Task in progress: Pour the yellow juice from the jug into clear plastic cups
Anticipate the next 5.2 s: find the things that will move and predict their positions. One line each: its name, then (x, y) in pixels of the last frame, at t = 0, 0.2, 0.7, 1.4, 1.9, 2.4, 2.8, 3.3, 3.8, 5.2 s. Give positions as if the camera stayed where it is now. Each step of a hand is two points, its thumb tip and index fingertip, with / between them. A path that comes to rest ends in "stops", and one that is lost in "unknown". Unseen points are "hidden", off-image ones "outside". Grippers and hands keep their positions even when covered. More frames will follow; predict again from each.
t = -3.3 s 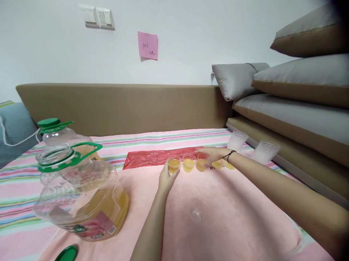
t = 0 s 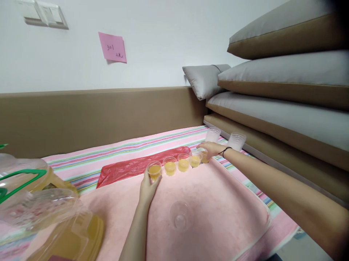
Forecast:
clear plastic cup of juice: (154, 171) (154, 172) (154, 172) (154, 172) (154, 172) (156, 172) (157, 172) (156, 172) (156, 179) (156, 179)
left hand: (161, 175)/(152, 165) (160, 175)/(150, 164) (160, 176)/(149, 164) (159, 176)/(150, 166) (160, 176)/(150, 165) (160, 176)/(151, 165) (160, 176)/(152, 165) (162, 177)/(151, 165) (163, 184)/(149, 167) unknown
right hand: (206, 158)/(196, 149) (205, 160)/(196, 148) (202, 202)/(197, 181) (184, 179)/(189, 164) (184, 181)/(189, 164) (185, 182)/(189, 165) (185, 182)/(189, 165) (185, 181)/(189, 166) (189, 178)/(191, 166) (3, 209)/(2, 193)

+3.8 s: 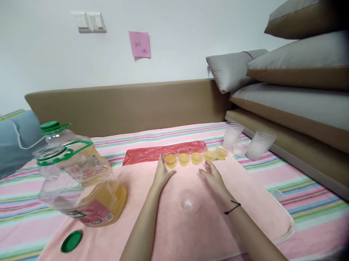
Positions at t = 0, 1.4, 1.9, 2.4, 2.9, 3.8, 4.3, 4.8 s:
large uncapped juice jug with green handle: (83, 188) hidden (76, 198) (55, 229) (66, 240) (67, 243) outside outside
right hand: (200, 169)/(204, 158) (73, 158)/(72, 150) (73, 164)/(85, 164) (48, 199)/(43, 197) (79, 220)/(68, 206) (60, 243)/(80, 182) unknown

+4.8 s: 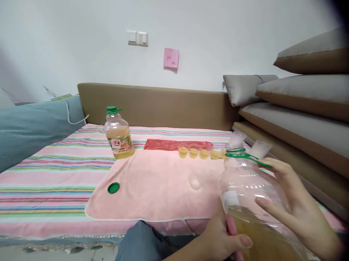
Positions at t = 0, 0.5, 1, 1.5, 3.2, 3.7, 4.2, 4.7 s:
large uncapped juice jug with green handle: (256, 214) (255, 230) (257, 237) (257, 239) (260, 247) (265, 249) stops
right hand: (255, 193)/(259, 162) (238, 196)/(238, 172) (226, 191)/(225, 170) (221, 190)/(218, 168) (215, 192)/(210, 174) (214, 191)/(210, 175) stops

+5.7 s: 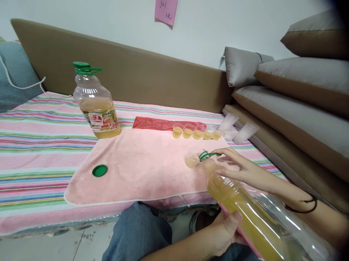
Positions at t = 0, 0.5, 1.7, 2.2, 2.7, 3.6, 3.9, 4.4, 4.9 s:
large uncapped juice jug with green handle: (261, 216) (260, 216) (250, 198) (202, 148) (135, 134) (112, 135) (112, 134) stops
left hand: (233, 215)/(252, 209) (233, 214)/(251, 210) (243, 205)/(242, 183) (193, 180)/(187, 148) (140, 148)/(95, 125) (129, 143)/(84, 136) (130, 144)/(89, 141) (180, 147)/(175, 138) (190, 151)/(188, 151)
right hand: (216, 170)/(211, 155) (216, 170)/(210, 155) (225, 159)/(220, 133) (211, 151)/(234, 99) (137, 113)/(148, 87) (207, 148)/(207, 139) (201, 168)/(201, 154) (194, 164)/(192, 156) (192, 161)/(191, 152)

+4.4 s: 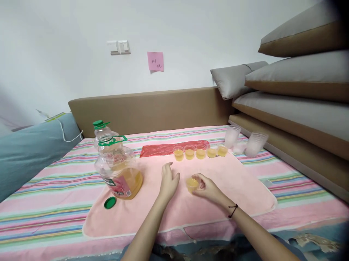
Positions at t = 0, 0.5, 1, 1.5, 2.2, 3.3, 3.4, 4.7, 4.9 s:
clear plastic cup: (193, 184) (194, 180) (215, 169) (233, 154) (232, 155) stops
left hand: (177, 173)/(173, 164) (189, 176)/(188, 175) (188, 181)/(189, 178) (192, 185)/(196, 186) (192, 184)/(196, 186) (183, 173)/(186, 174) (182, 171)/(184, 173) (186, 178)/(189, 173) (182, 176)/(185, 171)
right hand: (195, 190)/(192, 180) (192, 187)/(191, 176) (213, 172)/(214, 163) (230, 154)/(233, 149) (230, 156)/(232, 151) (225, 147)/(240, 136) (218, 151)/(227, 141) (242, 144)/(239, 145) (242, 143)/(240, 145)

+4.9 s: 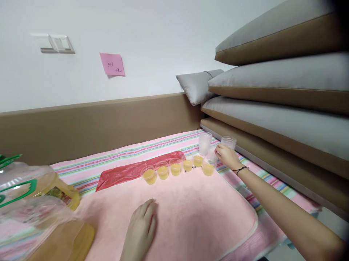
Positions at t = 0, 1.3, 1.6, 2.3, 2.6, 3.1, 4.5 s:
clear plastic cup of juice: (149, 175) (149, 175) (149, 175) (149, 175) (149, 175) (149, 175) (143, 180)
clear plastic cup: (213, 155) (214, 152) (215, 144) (157, 214) (163, 213) (167, 214) (175, 205)
left hand: (153, 215)/(158, 204) (150, 212)/(155, 203) (153, 214)/(157, 202) (164, 217)/(148, 193) (169, 221)/(154, 193) (176, 231)/(156, 194) (151, 183)/(141, 172)
right hand: (217, 152)/(215, 155) (223, 152)/(219, 153) (224, 143)/(220, 144) (170, 214)/(164, 219) (167, 220)/(172, 199) (173, 218)/(177, 201) (172, 211)/(175, 198)

